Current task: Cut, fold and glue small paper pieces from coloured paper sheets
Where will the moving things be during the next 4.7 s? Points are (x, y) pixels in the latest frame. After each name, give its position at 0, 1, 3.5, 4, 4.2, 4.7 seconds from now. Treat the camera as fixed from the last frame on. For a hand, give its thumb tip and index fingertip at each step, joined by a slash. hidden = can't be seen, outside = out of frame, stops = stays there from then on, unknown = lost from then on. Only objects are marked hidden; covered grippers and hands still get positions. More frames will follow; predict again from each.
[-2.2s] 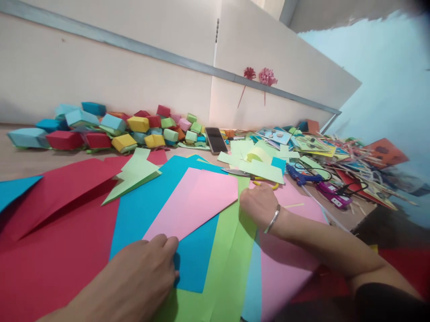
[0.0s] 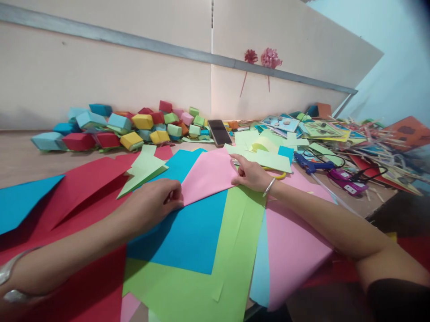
folded pink paper sheet: (210, 176) (210, 177) (209, 172) (204, 165) (202, 162) (199, 164)
craft knife: hidden hidden hidden hidden (252, 153) (248, 169)
left hand: (182, 200)/(177, 200) (191, 202)/(184, 214) (188, 191)/(179, 191) (183, 186)/(178, 188) (183, 183)/(178, 182) (180, 182)/(169, 169)
right hand: (233, 182)/(229, 157) (209, 205)/(196, 201) (294, 170)/(287, 168) (313, 136)/(312, 133) (281, 158)/(271, 156) (268, 171)/(258, 172)

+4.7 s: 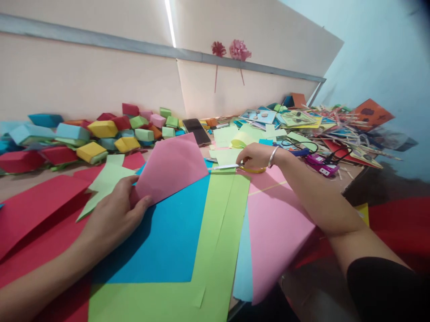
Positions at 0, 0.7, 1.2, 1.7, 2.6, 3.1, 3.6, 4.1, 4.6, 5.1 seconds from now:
folded pink paper sheet: (173, 168) (181, 179) (180, 182) (182, 184) stops
craft knife: (228, 166) (225, 178) (221, 181) (220, 185) (221, 188) (223, 188) (222, 189) (223, 188) (222, 190) (220, 193)
left hand: (152, 191)/(140, 179) (155, 197)/(163, 192) (166, 207)/(183, 197) (173, 216)/(191, 197) (174, 220)/(192, 204) stops
right hand: (248, 165)/(239, 168) (237, 172)/(226, 176) (233, 179)/(225, 181) (232, 180)/(220, 184) (233, 184)/(217, 188) (236, 182)/(221, 188) (237, 182)/(221, 188) (238, 182)/(223, 188) (238, 184)/(221, 190) (236, 188)/(218, 193)

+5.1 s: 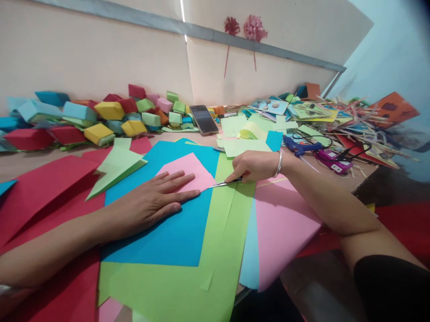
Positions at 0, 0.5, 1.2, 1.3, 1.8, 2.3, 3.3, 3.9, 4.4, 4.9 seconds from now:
folded pink paper sheet: (191, 173) (192, 173) (192, 173) (193, 173) (188, 174) (176, 187) (175, 186) (177, 187) (175, 191) (166, 193)
craft knife: (226, 183) (219, 189) (215, 190) (215, 190) (197, 204) (201, 199) (163, 232) (223, 153) (240, 161) (240, 161)
left hand: (181, 208)/(199, 193) (181, 208)/(199, 192) (181, 206)/(199, 188) (181, 206)/(198, 188) (184, 204)/(198, 187) (151, 233)/(181, 192) (147, 234)/(181, 190) (149, 232)/(181, 193) (162, 173)/(176, 159) (158, 172)/(168, 151)
right hand: (243, 179)/(225, 183) (235, 185)/(218, 188) (230, 186)/(213, 190) (229, 187)/(213, 191) (215, 198)/(195, 203) (220, 190)/(202, 196) (190, 218)/(171, 227) (236, 155)/(227, 152) (202, 184)/(206, 189) (185, 192)/(193, 195)

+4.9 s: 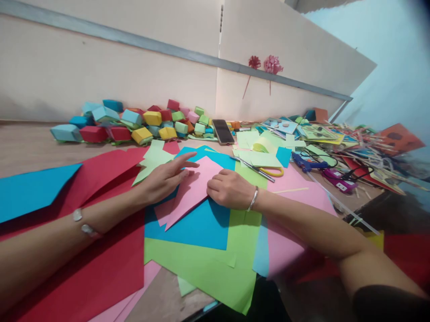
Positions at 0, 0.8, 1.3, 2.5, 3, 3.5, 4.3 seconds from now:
folded pink paper sheet: (193, 188) (205, 171) (212, 174) (219, 175) (216, 194) (214, 172) (207, 165)
left hand: (193, 169)/(198, 154) (198, 166)/(192, 171) (199, 172)/(195, 169) (196, 167)/(191, 167) (201, 181)/(197, 179) (203, 175)/(202, 174) (201, 173)/(197, 184)
right hand: (208, 189)/(213, 193) (221, 165)/(227, 167) (229, 169)/(232, 166) (236, 161)/(230, 162) (225, 166)/(221, 164) (226, 165)/(225, 173) (223, 158)/(219, 167)

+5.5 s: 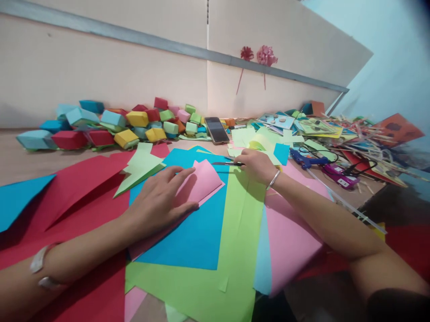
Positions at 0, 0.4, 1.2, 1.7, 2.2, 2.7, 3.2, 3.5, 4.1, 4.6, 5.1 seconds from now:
craft knife: (230, 164) (229, 176) (225, 185) (223, 186) (221, 190) (209, 197) (205, 200) (205, 201) (203, 202) (198, 204) (184, 215)
left hand: (197, 199)/(193, 169) (195, 197)/(193, 181) (194, 199)/(207, 189) (192, 197)/(208, 191) (192, 197)/(208, 190) (194, 197)/(207, 191) (195, 196)/(208, 191) (195, 197)/(209, 191) (195, 195)/(208, 184) unknown
right hand: (241, 166)/(234, 165) (238, 174)/(229, 175) (236, 181)/(225, 186) (235, 181)/(226, 187) (232, 185)/(224, 191) (219, 196)/(211, 198) (215, 199)/(207, 201) (218, 199)/(208, 203) (210, 201)/(202, 205) (202, 208)/(197, 208) (191, 216)/(183, 218)

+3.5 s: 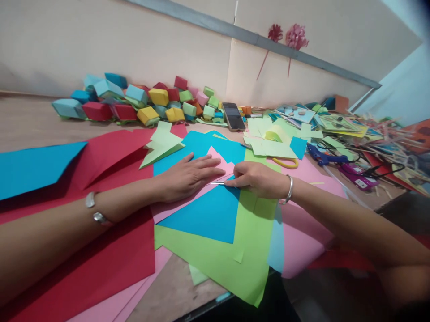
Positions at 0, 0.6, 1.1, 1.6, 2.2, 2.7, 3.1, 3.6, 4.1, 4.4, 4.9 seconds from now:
folded pink paper sheet: (219, 165) (218, 164) (218, 162) (218, 160) (219, 161) (215, 167) (213, 172) (205, 171) (240, 141) (250, 183) (234, 202)
craft knife: (220, 183) (218, 184) (214, 186) (201, 193) (178, 209) (247, 148) (278, 165) stops
small pink paper rectangle: hidden hidden hidden hidden hidden hidden (191, 144) (176, 140) (166, 138) (172, 136) (200, 142)
right hand: (234, 183)/(224, 185) (227, 183)/(218, 186) (220, 188)/(214, 189) (209, 195)/(200, 195) (195, 205)/(189, 205) (253, 157)/(247, 158) (232, 159)/(227, 161) (225, 171)/(217, 172) (258, 139)/(246, 137) (244, 164)/(239, 171) (228, 171)/(225, 172)

